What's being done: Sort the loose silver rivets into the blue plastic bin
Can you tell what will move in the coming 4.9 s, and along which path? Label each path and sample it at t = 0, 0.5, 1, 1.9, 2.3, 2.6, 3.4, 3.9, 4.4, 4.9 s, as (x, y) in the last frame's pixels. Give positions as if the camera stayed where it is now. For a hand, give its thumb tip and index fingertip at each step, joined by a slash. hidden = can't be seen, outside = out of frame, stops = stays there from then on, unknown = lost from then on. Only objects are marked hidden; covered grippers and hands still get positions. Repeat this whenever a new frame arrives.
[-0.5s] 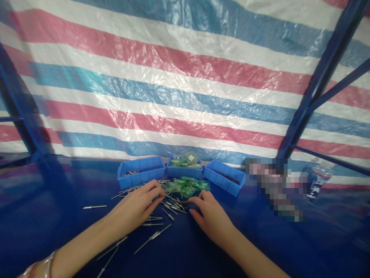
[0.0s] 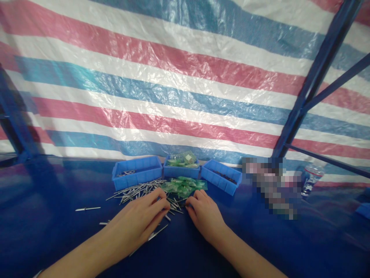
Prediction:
left hand: (164, 208)/(169, 213) (164, 208)/(169, 213) (164, 208)/(168, 214) (164, 209)/(168, 214) (168, 220)/(174, 220) (170, 218)/(171, 221) (170, 215)/(172, 223) (169, 212)/(171, 221) (169, 215)/(171, 223) (172, 218)/(172, 224)
right hand: (188, 206)/(186, 207) (187, 209)/(182, 205) (188, 212)/(184, 209) (189, 213)/(185, 213) (185, 215)/(180, 217) (181, 218)/(177, 220) (178, 219)/(176, 220) (176, 218)/(177, 215) (174, 217)/(178, 218) (173, 218)/(177, 219)

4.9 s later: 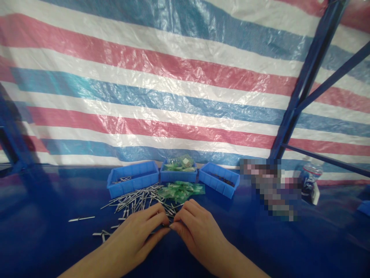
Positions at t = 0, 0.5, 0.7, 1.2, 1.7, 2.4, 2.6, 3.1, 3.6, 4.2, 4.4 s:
dark metal rivet: (171, 222) (172, 219) (173, 219) (172, 221) (172, 221) (174, 217) (174, 218) (174, 218) (220, 178) (223, 179) (225, 182)
left hand: (168, 226)/(168, 232) (165, 222)/(169, 230) (165, 221)/(168, 230) (166, 223)/(171, 229) (165, 223)/(170, 230) (165, 219)/(170, 227) (165, 219)/(170, 227) (165, 219)/(170, 225) (162, 222)/(166, 221) (156, 221)/(162, 227) (155, 222)/(161, 229)
right hand: (169, 225)/(174, 227) (168, 228)/(170, 221) (172, 224)/(170, 222) (171, 224)/(172, 224) (169, 226)/(173, 225) (175, 221)/(171, 219) (175, 221)/(171, 220) (174, 219)/(171, 219) (217, 177)/(217, 177) (225, 180)/(224, 180) (224, 181)/(224, 181)

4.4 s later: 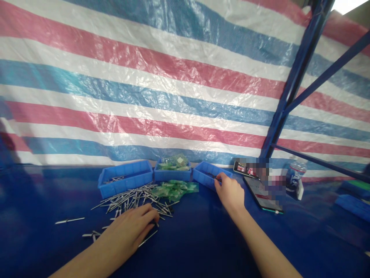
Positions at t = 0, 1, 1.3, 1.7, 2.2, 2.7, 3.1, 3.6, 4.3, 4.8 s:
silver rivet: hidden hidden hidden (160, 215) (158, 220) (163, 212) (165, 208) stops
left hand: (149, 221)/(155, 227) (143, 217)/(152, 219) (145, 217)/(152, 219) (156, 210)/(156, 213) (154, 208)/(151, 210) (158, 206)/(157, 208) (157, 208)/(155, 210) stops
right hand: (217, 180)/(218, 180) (201, 190)/(198, 187) (191, 198)/(188, 196) (169, 229)/(165, 218) (156, 239)/(163, 238) (169, 214)/(171, 219) (171, 209)/(172, 214) (171, 209)/(172, 212) stops

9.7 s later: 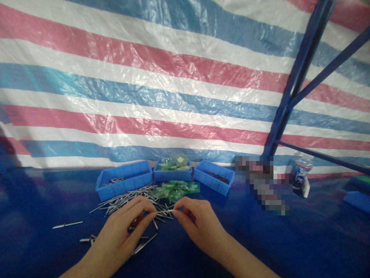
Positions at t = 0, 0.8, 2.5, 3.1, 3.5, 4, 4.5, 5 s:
silver rivet: (165, 212) (165, 212) (114, 171) (117, 180) hidden hidden hidden hidden
left hand: (157, 212)/(156, 219) (158, 213)/(157, 221) (108, 170)/(106, 174) (113, 178)/(113, 178) (144, 213)/(145, 216) (143, 213)/(143, 219) (141, 212)/(138, 220) (153, 208)/(149, 214)
right hand: (172, 213)/(171, 216) (173, 212)/(172, 216) (170, 224)/(170, 225) (168, 228)/(169, 230) (169, 229)/(170, 231) (168, 231)/(170, 233) (167, 231)/(170, 233) (168, 226)/(169, 222)

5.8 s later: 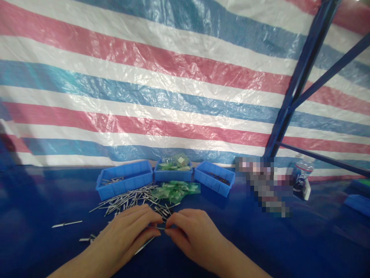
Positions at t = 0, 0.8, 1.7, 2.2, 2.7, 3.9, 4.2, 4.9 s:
silver rivet: (161, 228) (161, 215) (161, 212) (162, 212) (162, 212) stops
left hand: (160, 231)/(161, 228) (156, 216)/(159, 214) (154, 211)/(156, 209) (154, 210)/(154, 210) (153, 212)/(155, 211) (155, 212)/(156, 215) stops
right hand: (166, 231)/(164, 230) (173, 216)/(171, 219) (173, 215)/(171, 218) (172, 217)/(170, 217) (172, 215)/(172, 219) (174, 212)/(171, 219) (174, 213)/(174, 220) (171, 218)/(172, 227)

